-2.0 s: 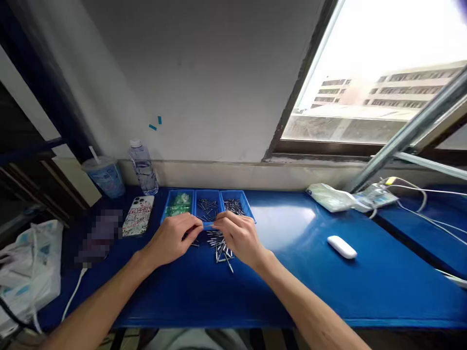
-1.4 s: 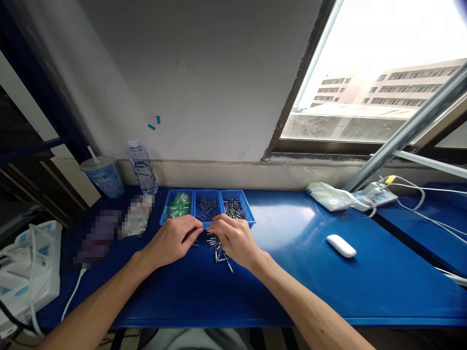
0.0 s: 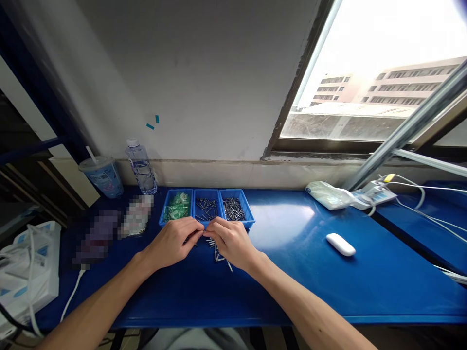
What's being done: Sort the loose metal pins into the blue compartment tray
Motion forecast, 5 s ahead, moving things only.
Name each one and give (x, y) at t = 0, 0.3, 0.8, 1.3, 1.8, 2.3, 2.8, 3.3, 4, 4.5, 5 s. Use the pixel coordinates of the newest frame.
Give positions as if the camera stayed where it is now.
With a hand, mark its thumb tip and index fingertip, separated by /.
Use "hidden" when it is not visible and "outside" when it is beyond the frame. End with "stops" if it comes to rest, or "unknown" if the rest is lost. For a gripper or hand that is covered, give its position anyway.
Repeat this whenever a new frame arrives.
right hand: (207, 229)/(207, 236) (210, 226)/(209, 234) (212, 225)/(212, 233) (216, 222)/(214, 232) (212, 227)/(210, 235) (208, 230)/(208, 238) (206, 232)/(208, 238) (206, 232)/(208, 238) (206, 231)/(208, 237) (207, 231)/(208, 236) (210, 226)/(211, 234)

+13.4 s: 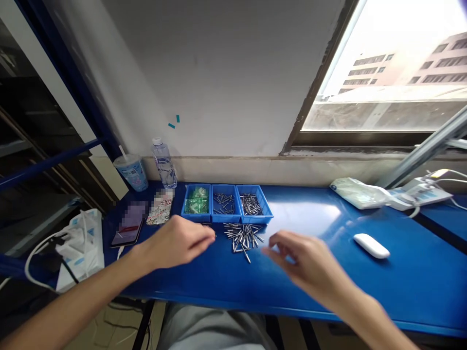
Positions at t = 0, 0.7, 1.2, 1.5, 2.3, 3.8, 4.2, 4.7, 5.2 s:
small metal pin: (247, 257) (245, 249) (245, 248) (244, 247) (234, 223) (223, 222) stops
left hand: (210, 241)/(212, 239) (205, 240)/(209, 233) (238, 267)/(240, 263) (236, 251)/(234, 254) (228, 221)/(228, 224) (220, 223)/(221, 226) (219, 220)/(218, 224) (218, 221)/(217, 225) (221, 225)/(220, 230)
right hand: (261, 249)/(265, 245) (265, 254)/(254, 255) (263, 250)/(254, 252) (261, 248)/(252, 250) (243, 223)/(238, 226) (228, 221)/(225, 224) (231, 217)/(229, 222) (233, 217)/(230, 225) (225, 223)/(225, 228)

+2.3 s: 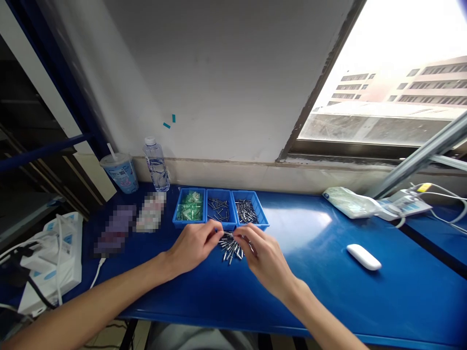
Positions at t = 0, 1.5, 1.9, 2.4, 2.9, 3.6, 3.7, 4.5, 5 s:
small metal pin: (228, 234) (217, 232) (217, 231) (217, 232) (216, 234) (253, 198) hidden hidden hidden
left hand: (223, 232)/(222, 234) (214, 233)/(215, 237) (213, 230)/(211, 234) (211, 231)/(210, 235) (214, 236)/(213, 240) (216, 245)/(217, 246) (220, 260)/(223, 255) (220, 260)/(225, 260) (221, 262)/(222, 262)
right hand: (239, 234)/(233, 237) (222, 232)/(219, 235) (226, 227)/(223, 232) (228, 228)/(225, 236) (220, 234)/(219, 239) (254, 204)/(252, 200) (250, 208)/(245, 207) (230, 223)/(228, 229) (228, 226)/(227, 232)

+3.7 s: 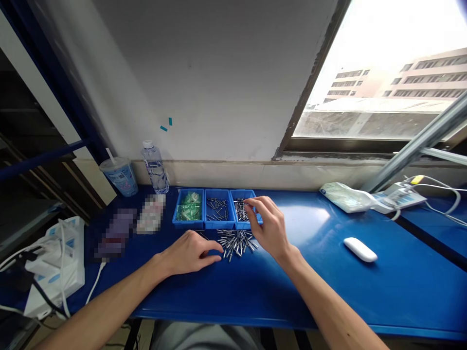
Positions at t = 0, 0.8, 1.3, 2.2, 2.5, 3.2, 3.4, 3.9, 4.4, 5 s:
small metal pin: (224, 256) (223, 260) (225, 259) (218, 234) stops
left hand: (220, 258)/(223, 253) (220, 258)/(225, 258) (221, 260)/(222, 260) (216, 236)/(217, 237) (215, 237)/(215, 240) (213, 231)/(213, 235) (212, 230)/(213, 233) (213, 236)/(215, 240) (212, 232)/(211, 237) (213, 236)/(214, 240)
right hand: (247, 206)/(242, 205) (228, 221)/(227, 227) (226, 225)/(226, 230) (222, 233)/(220, 237) (220, 235)/(218, 237) (225, 228)/(224, 233) (224, 228)/(224, 236) (219, 233)/(218, 239) (223, 228)/(222, 235) (220, 234)/(219, 240)

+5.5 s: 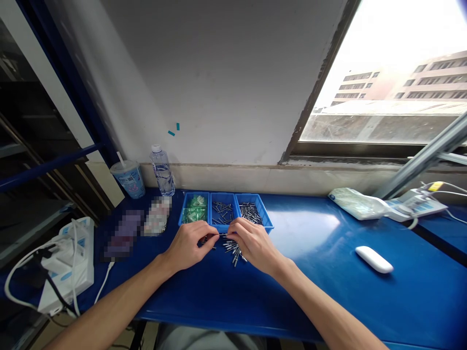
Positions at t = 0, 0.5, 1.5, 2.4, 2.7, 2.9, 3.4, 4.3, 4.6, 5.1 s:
left hand: (218, 235)/(218, 239) (211, 224)/(214, 219) (210, 224)/(214, 222) (216, 234)/(221, 236) (216, 233)/(220, 234) (216, 233)/(221, 230) (217, 237)/(221, 238) (215, 237)/(218, 243) (215, 240)/(214, 249) (215, 242)/(215, 251)
right hand: (231, 231)/(229, 237) (242, 216)/(238, 212) (232, 228)/(227, 232) (217, 249)/(221, 254) (224, 240)/(222, 245) (229, 232)/(224, 233) (228, 234)/(224, 235) (223, 238)/(223, 235) (224, 237)/(224, 241) (224, 239)/(226, 245)

